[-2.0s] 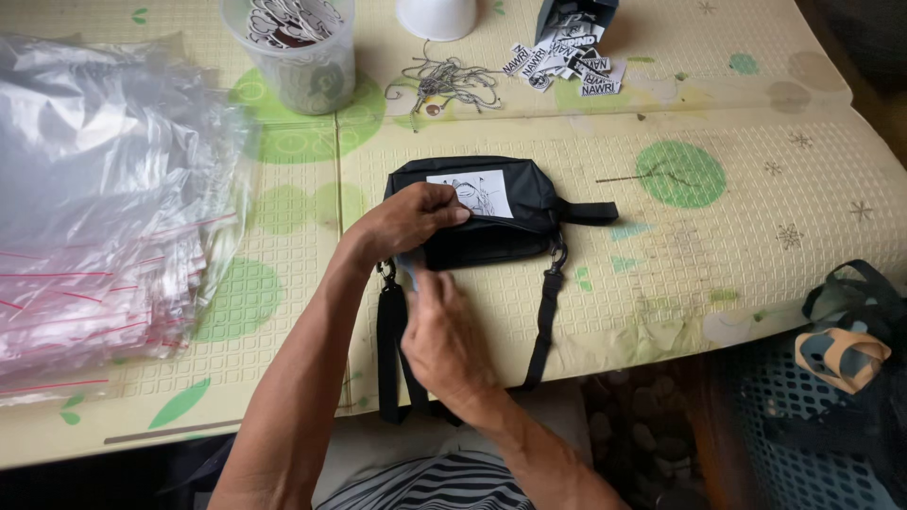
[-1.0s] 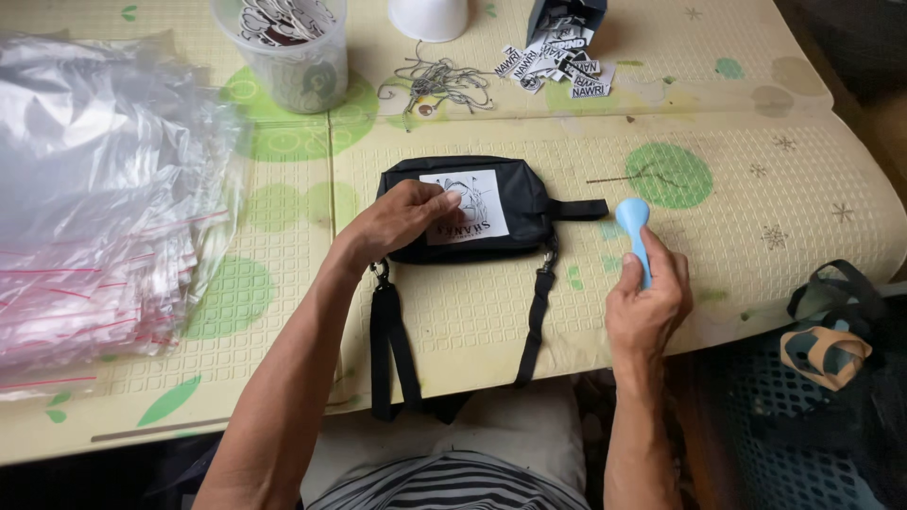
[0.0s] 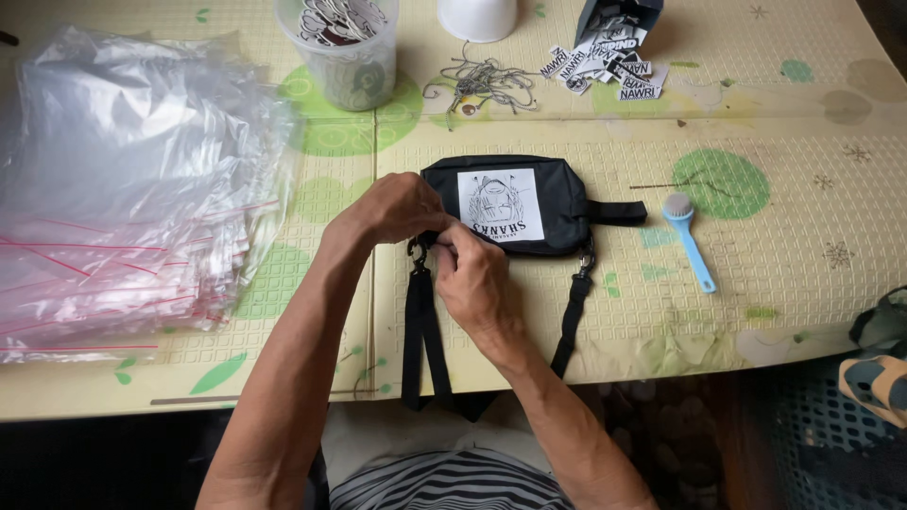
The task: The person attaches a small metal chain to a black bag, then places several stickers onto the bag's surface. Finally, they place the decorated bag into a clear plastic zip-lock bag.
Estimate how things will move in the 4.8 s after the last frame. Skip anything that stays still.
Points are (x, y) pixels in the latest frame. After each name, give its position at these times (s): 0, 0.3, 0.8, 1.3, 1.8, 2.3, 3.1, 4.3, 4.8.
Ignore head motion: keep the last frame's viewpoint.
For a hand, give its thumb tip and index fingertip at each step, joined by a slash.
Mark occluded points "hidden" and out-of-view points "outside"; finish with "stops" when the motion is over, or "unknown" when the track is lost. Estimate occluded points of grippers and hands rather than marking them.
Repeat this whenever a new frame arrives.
left hand: (454, 225)/(445, 226) (414, 245)/(433, 214) (396, 236)/(411, 210) (400, 238)/(421, 213) (403, 239)/(430, 220) (516, 258)/(509, 237) (507, 234)/(497, 232) (522, 221)/(509, 207) (523, 233)/(511, 218)
right hand: (437, 245)/(439, 248) (431, 240)/(434, 238) (408, 240)/(409, 242) (431, 246)/(430, 251) (496, 265)/(494, 267) (561, 290)/(591, 281) (566, 225)/(589, 205) (550, 231)/(566, 188) (565, 212)/(574, 189)

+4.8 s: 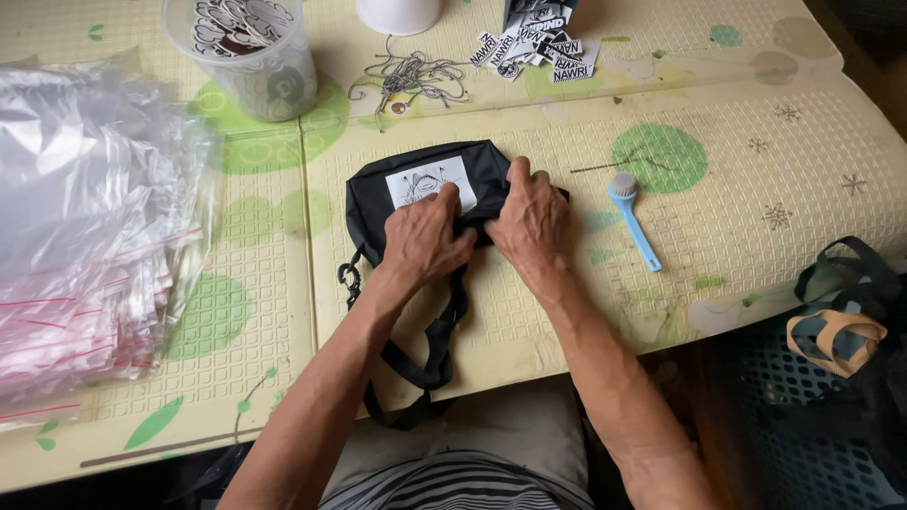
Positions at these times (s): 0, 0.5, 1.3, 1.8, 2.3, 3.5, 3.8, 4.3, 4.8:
left hand: (465, 234)/(451, 219) (457, 234)/(457, 234) (459, 235)/(451, 217) (452, 225)/(455, 218) (464, 239)/(456, 220) (355, 220)/(326, 217) (377, 275)/(335, 256) (342, 283)/(320, 276) (351, 296)/(326, 276)
right hand: (507, 207)/(511, 183) (520, 217)/(505, 200) (490, 234)/(503, 200) (468, 241)/(502, 194) (500, 224)/(509, 189) (522, 225)/(509, 198) stops

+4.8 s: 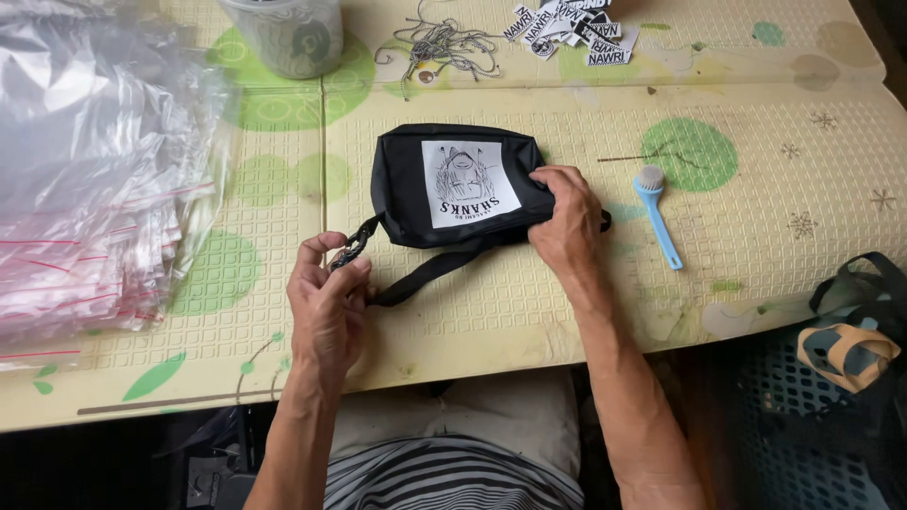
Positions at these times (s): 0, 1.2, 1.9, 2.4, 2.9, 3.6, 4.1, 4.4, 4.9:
left hand: (366, 264)/(341, 241) (359, 261)/(357, 247) (357, 259)/(377, 260) (397, 260)/(409, 255) (396, 259)/(409, 263) (420, 283)/(397, 252) (489, 278)/(486, 249) (483, 265)/(485, 257) (512, 254)/(510, 247)
right hand: (546, 209)/(532, 176) (547, 211)/(537, 174) (529, 232)/(531, 174) (543, 207)/(528, 174) (522, 221)/(532, 179) (533, 224)/(531, 176) (530, 236)/(530, 174) (530, 232)/(525, 189) (550, 229)/(526, 187)

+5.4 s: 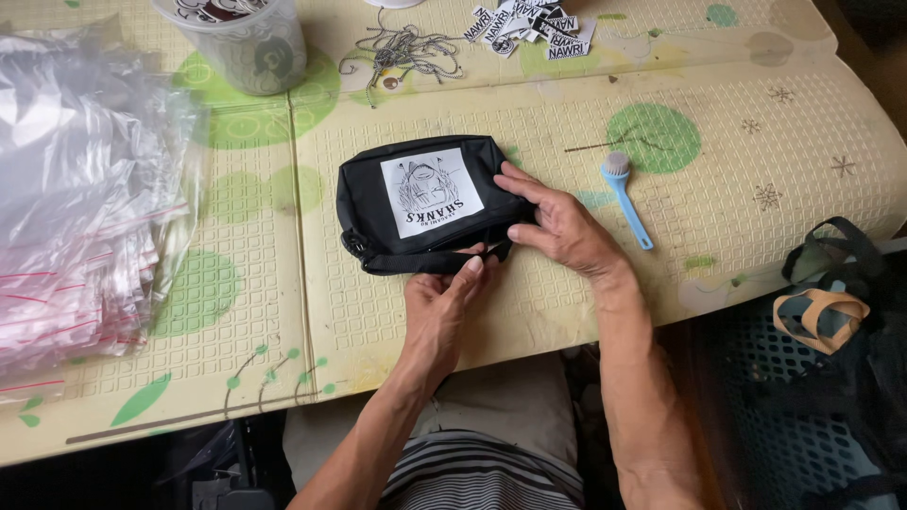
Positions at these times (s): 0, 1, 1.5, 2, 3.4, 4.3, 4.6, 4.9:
left hand: (486, 256)/(486, 246) (455, 253)/(453, 248) (432, 270)/(421, 251) (457, 263)/(439, 254) (431, 265)/(434, 246) (416, 284)/(422, 269) (419, 292)/(423, 275) (426, 290)/(431, 276)
right hand: (505, 233)/(493, 181) (511, 217)/(493, 183) (511, 222)/(493, 184) (512, 218)/(495, 178) (489, 244)/(474, 236) (500, 254)/(496, 262) (506, 232)/(498, 237) (510, 234)/(504, 237)

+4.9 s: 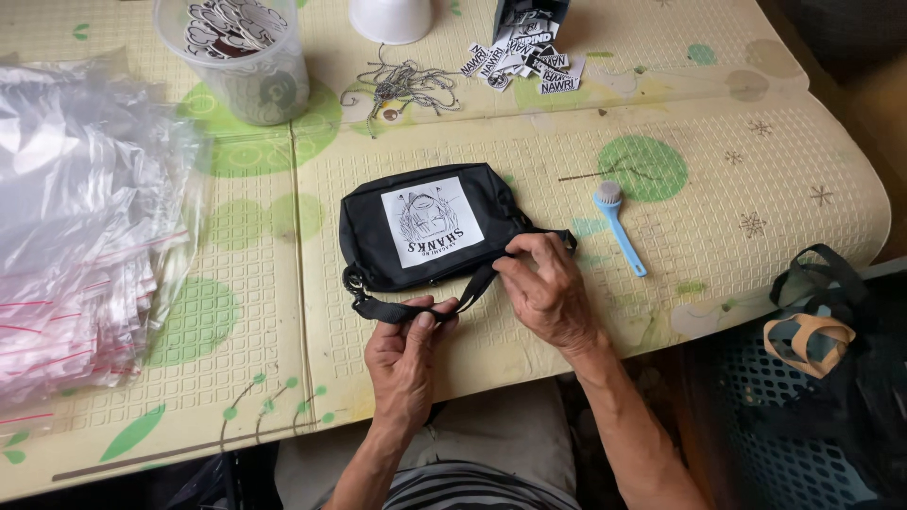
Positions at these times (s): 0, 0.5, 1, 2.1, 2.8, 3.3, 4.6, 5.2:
left hand: (424, 317)/(429, 303) (433, 304)/(436, 291) (449, 294)/(451, 282) (417, 299)/(419, 285) (385, 277)/(389, 277) (387, 309)/(389, 280) (382, 283)/(384, 273) (379, 280)/(384, 278)
right hand: (506, 261)/(500, 264) (509, 237)/(510, 245) (487, 255)/(496, 230) (510, 245)/(489, 210) (510, 242)/(493, 207) (510, 243)/(492, 213) (501, 243)/(499, 232) (423, 280)/(437, 283)

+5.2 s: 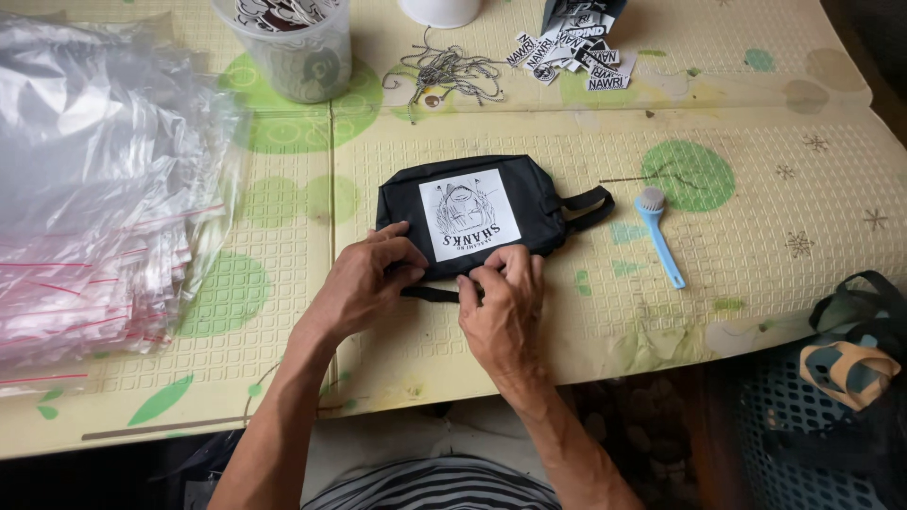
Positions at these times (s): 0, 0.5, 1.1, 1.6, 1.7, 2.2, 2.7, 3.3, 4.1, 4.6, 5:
left hand: (416, 272)/(421, 271) (420, 277)/(423, 273) (493, 267)/(493, 252) (495, 262)/(491, 255) (494, 263)/(492, 256) (492, 261)/(492, 256) (494, 253)/(491, 253) (490, 253)/(489, 254) (481, 263)/(490, 257) (496, 261)/(508, 258) (493, 261)/(516, 251)
right hand: (461, 275)/(474, 280) (517, 269)/(539, 271) (544, 258)/(551, 256) (546, 251)/(556, 253) (551, 250)/(577, 246) (551, 257)/(567, 257) (515, 268)/(523, 274) (540, 270)/(559, 261) (549, 253)/(557, 220) (554, 252)/(542, 235) (552, 250)/(534, 228)

